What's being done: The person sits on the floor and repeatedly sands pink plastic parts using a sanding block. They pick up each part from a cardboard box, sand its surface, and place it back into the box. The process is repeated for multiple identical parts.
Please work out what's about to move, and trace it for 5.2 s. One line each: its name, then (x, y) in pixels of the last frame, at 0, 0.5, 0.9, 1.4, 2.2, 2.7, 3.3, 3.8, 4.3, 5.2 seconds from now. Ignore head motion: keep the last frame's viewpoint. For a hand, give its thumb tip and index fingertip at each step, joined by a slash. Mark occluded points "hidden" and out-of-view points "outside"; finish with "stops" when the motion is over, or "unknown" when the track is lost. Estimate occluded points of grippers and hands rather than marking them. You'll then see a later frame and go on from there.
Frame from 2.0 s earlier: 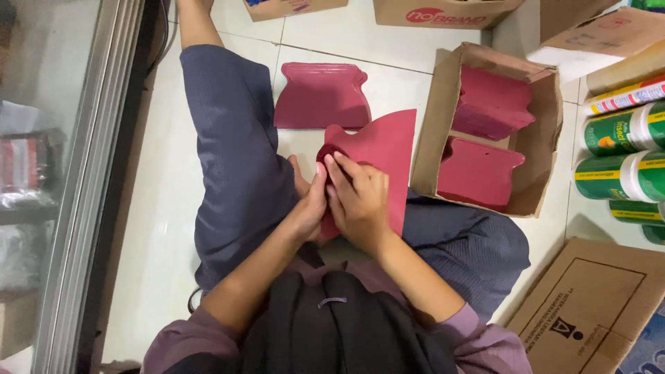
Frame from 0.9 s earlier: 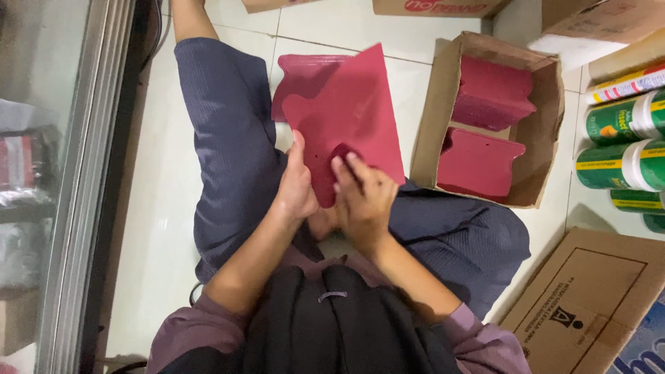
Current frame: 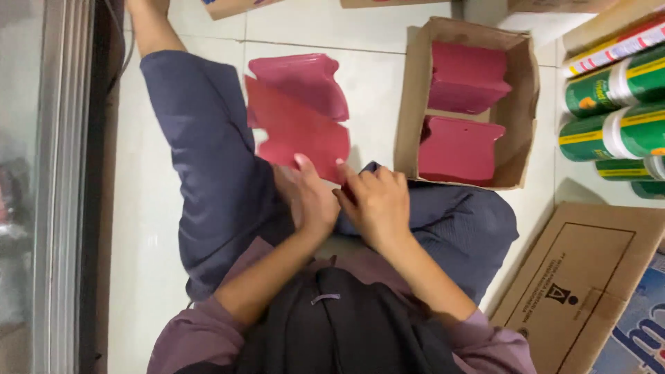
pink plastic scraper plate: (298, 130) (521, 135) (461, 145) stops
pink plastic scraper plate: (301, 81) (301, 81) (301, 81) (301, 81) (306, 88) (301, 87) (340, 125) (335, 148) (327, 141) (307, 115)
dark red sanding pad: (348, 190) (584, 141) (503, 136) (469, 136) (377, 185) (375, 190) (313, 141) (305, 128) (298, 116) (302, 153)
left hand: (304, 159)/(291, 152) (376, 198)/(381, 177) (363, 202)/(366, 186) (334, 147)/(331, 127) (308, 103)/(278, 59) (303, 97)/(282, 59) (326, 110)/(317, 104) (306, 144)/(311, 125) (294, 141)/(291, 126) (265, 117)/(305, 118)
right hand: (338, 191)/(343, 172) (584, 139)/(584, 136) (506, 130)/(499, 116) (456, 129)/(471, 109) (376, 192)/(366, 159) (373, 195)/(364, 164) (294, 184)/(296, 147) (307, 162)/(295, 137) (302, 156)/(286, 129) (300, 183)/(290, 160)

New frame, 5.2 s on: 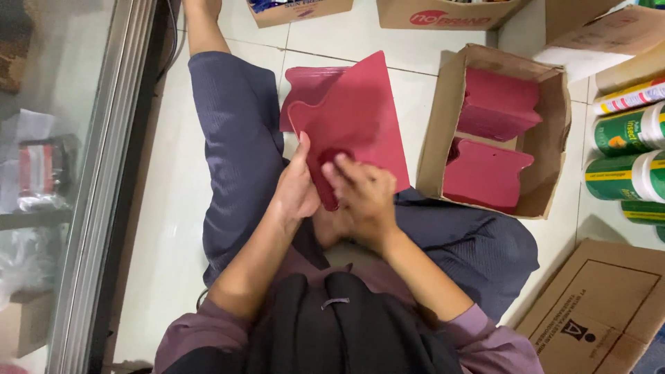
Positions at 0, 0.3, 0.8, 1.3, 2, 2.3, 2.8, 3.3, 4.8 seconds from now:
pink plastic scraper plate: (349, 127) (353, 127) (353, 116) (328, 99) (363, 147) (375, 151) (374, 169) (373, 154) (340, 116)
dark red sanding pad: (337, 162) (374, 141) (357, 162) (418, 180) (441, 156) (352, 157) (382, 123) (378, 121) (400, 158)
left hand: (306, 124)/(341, 129) (310, 128)/(344, 124) (308, 116)/(333, 112) (309, 128)/(300, 116) (327, 145)/(332, 134) (340, 143)/(302, 153) (339, 170)/(313, 154) (341, 149)/(302, 150) (299, 123)/(321, 111)
right hand: (331, 190)/(324, 167) (362, 167)/(368, 141) (354, 192)/(346, 165) (426, 171)/(425, 159) (432, 151)/(447, 138) (346, 178)/(354, 143) (367, 147)/(382, 120) (373, 146)/(371, 117) (395, 174)/(400, 150)

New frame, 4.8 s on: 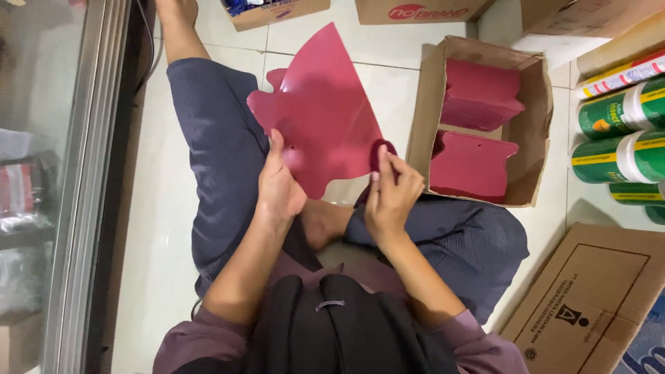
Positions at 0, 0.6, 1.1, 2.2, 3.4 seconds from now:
pink plastic scraper plate: (317, 116) (335, 131) (491, 159) (468, 163) (468, 163)
pink plastic scraper plate: (276, 78) (276, 78) (276, 78) (314, 101) (364, 143)
dark red sanding pad: (382, 155) (387, 174) (548, 162) (461, 147) (332, 145)
left hand: (276, 126)/(299, 113) (366, 174)/(349, 155) (339, 185)/(342, 174) (302, 107)/(288, 75) (329, 134)/(299, 148)
right hand: (378, 171)/(381, 147) (382, 190)/(380, 173) (539, 168)/(537, 163) (451, 154)/(469, 130) (319, 160)/(323, 147)

